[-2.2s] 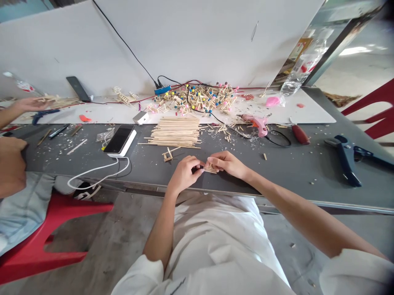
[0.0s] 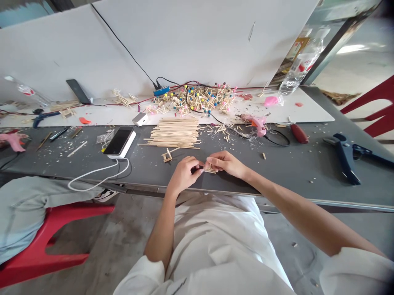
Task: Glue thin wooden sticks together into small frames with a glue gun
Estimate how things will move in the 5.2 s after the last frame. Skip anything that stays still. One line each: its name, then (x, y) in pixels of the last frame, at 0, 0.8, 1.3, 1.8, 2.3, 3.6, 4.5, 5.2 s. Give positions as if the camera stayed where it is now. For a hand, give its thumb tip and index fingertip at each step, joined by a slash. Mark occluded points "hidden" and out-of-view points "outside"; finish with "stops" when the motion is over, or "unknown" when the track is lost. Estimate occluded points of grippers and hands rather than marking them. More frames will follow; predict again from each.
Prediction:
small slatted wooden stick panel: (209, 166) (209, 165) (209, 165) (209, 166) (209, 166) (211, 165) (211, 160) (208, 156)
left hand: (202, 168)/(204, 168) (202, 168)/(204, 168) (202, 169)/(204, 168) (201, 169)/(204, 168) (201, 169)/(204, 168) (203, 170)/(205, 168) (205, 168)/(206, 168) (201, 152)/(202, 152)
right hand: (207, 159)/(207, 169) (208, 158)/(207, 168) (208, 159)/(208, 167) (208, 160)/(208, 167) (208, 159)/(208, 168) (209, 164)/(208, 164) (209, 153)/(210, 158) (213, 151)/(211, 150)

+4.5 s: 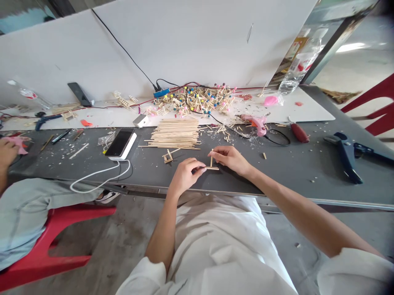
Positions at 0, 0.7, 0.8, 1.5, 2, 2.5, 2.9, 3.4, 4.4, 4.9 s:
left hand: (206, 169)/(207, 168) (202, 153)/(203, 153) (205, 154)/(206, 153) (210, 160)/(207, 156) (211, 160)/(207, 156) (209, 161)/(206, 155) (209, 160)/(208, 158) (210, 160)/(209, 160) (210, 161)/(208, 156) (211, 162)/(207, 156)
right hand: (210, 154)/(211, 159) (213, 152)/(212, 151) (214, 152)/(212, 150) (211, 155)/(209, 154) (210, 158)/(208, 157) (210, 156)/(210, 154) (209, 159)/(210, 159) (209, 160)/(210, 160) (210, 156)/(211, 156) (209, 158)/(208, 155)

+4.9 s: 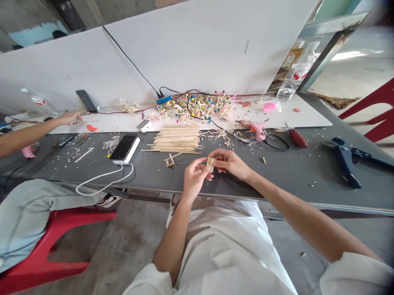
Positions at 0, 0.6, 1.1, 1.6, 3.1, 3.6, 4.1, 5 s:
small slatted wooden stick panel: (210, 163) (211, 164) (211, 162) (213, 162) (214, 159) (216, 157) (221, 132) (212, 130)
left hand: (212, 166)/(208, 160) (210, 164)/(208, 161) (210, 163)/(208, 160) (210, 164)/(208, 161) (212, 165)/(211, 167) (212, 167)/(213, 167) (219, 140)/(221, 147) (214, 134)/(211, 139)
right hand: (210, 162)/(209, 159) (211, 162)/(210, 158) (211, 160)/(212, 157) (211, 160)/(211, 157) (215, 156)/(213, 153) (216, 153)/(216, 150) (222, 133)/(222, 125) (225, 131)/(225, 135)

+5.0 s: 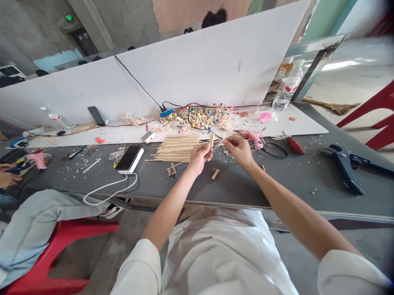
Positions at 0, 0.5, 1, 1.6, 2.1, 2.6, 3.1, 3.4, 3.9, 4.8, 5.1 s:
left hand: (212, 144)/(211, 149) (215, 145)/(213, 148) (217, 148)/(214, 150) (218, 150)/(215, 152) (219, 149)/(216, 153) (217, 147)/(216, 151) (219, 148)/(216, 153) (219, 149)/(215, 154) stops
right hand: (223, 141)/(224, 144) (216, 148)/(215, 149) (217, 148)/(217, 151) (219, 150)/(216, 152) (220, 151)/(219, 153) (221, 149)/(218, 150) (218, 148)/(217, 150) (217, 150)/(217, 151) (218, 150)/(218, 152) (219, 151)/(218, 153) (220, 153)/(220, 154)

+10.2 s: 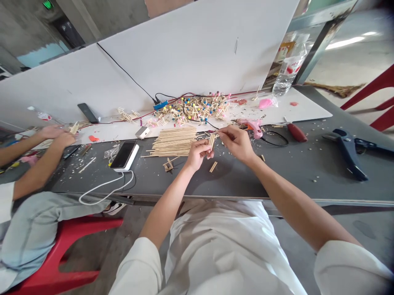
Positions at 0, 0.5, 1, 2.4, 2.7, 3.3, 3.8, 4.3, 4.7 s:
left hand: (212, 145)/(207, 151) (215, 147)/(211, 153) (218, 150)/(214, 156) (219, 146)/(213, 152) (212, 141)/(210, 148) (218, 146)/(212, 151) (218, 147)/(212, 153) (219, 147)/(214, 151) (217, 146)/(214, 150)
right hand: (220, 134)/(217, 136) (217, 137)/(217, 140) (216, 140)/(217, 144) (216, 137)/(219, 142) (218, 137)/(221, 141) (216, 138)/(215, 141) (218, 141)/(217, 144) stops

